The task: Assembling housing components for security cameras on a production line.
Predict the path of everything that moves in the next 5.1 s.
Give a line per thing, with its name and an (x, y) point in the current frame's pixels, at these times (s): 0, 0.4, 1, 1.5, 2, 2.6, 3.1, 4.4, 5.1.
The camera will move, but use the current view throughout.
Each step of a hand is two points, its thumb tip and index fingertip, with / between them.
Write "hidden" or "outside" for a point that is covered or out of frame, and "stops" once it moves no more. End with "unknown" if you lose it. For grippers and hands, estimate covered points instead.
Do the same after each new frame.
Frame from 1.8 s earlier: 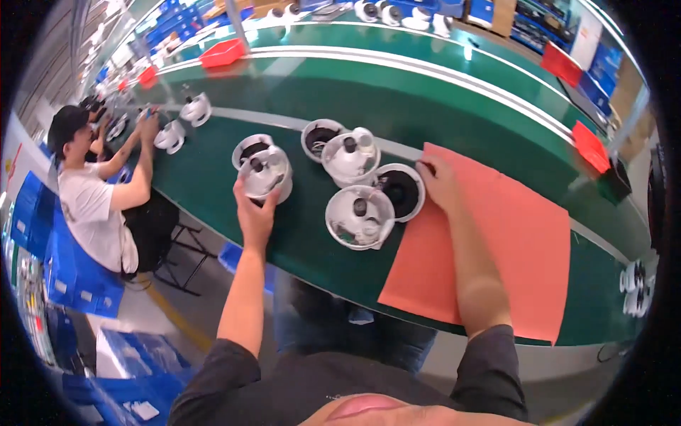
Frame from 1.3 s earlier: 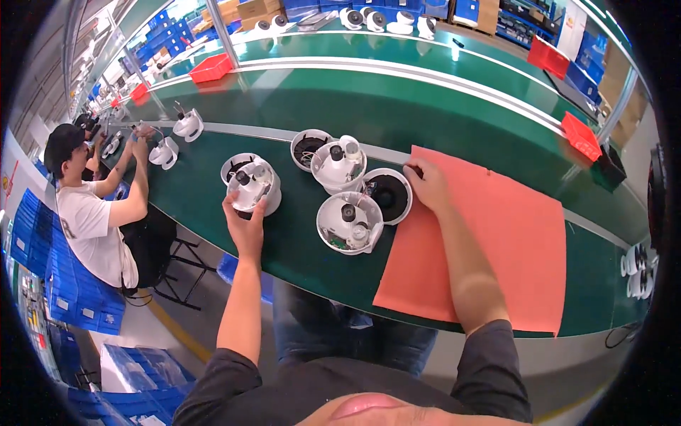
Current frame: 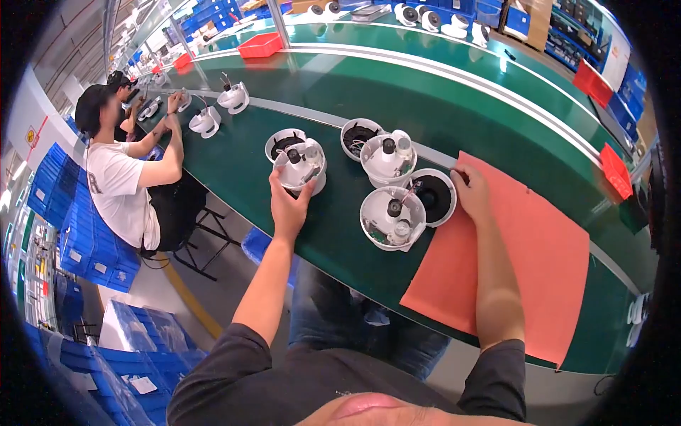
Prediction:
left hand: (313, 181)/(283, 166) (313, 181)/(283, 167) (316, 182)/(284, 167) (317, 181)/(284, 167) (319, 181)/(285, 166) (311, 183)/(282, 167) (297, 176)/(239, 168) (274, 163)/(282, 157) (275, 168)/(275, 157)
right hand: (453, 174)/(454, 169) (454, 174)/(455, 169) (457, 172)/(457, 168) (458, 172)/(458, 169) (459, 173)/(458, 170) (478, 161)/(507, 142) (476, 164)/(482, 148) (464, 167)/(470, 151) (459, 170)/(462, 161)

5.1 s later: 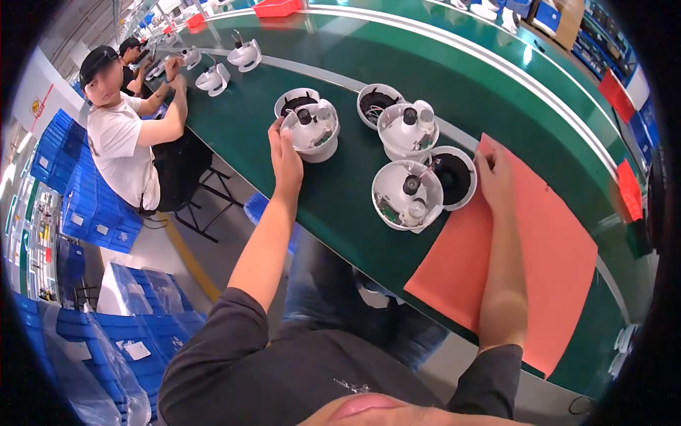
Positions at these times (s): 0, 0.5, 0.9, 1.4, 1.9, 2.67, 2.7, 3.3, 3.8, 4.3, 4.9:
left hand: (284, 129)/(285, 118) (294, 132)/(280, 116) (316, 140)/(296, 114) (317, 139)/(296, 113) (311, 137)/(291, 114) (307, 136)/(285, 114) (307, 137)/(285, 115) (314, 137)/(294, 116) (315, 139)/(292, 114) (322, 142)/(301, 113) (323, 143)/(308, 117)

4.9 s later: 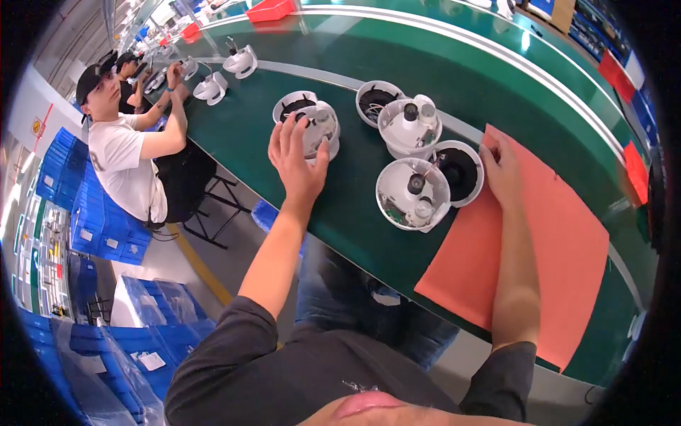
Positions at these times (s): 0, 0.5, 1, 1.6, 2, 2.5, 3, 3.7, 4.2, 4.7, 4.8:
left hand: (322, 146)/(305, 120) (302, 116)/(293, 110) (298, 119)/(293, 113) (299, 121)/(293, 115) (299, 120)/(298, 113) (290, 116)/(290, 115) (262, 122)/(272, 131) (266, 135)/(268, 122) (259, 135)/(268, 128) (263, 137)/(280, 133) (264, 136)/(280, 134)

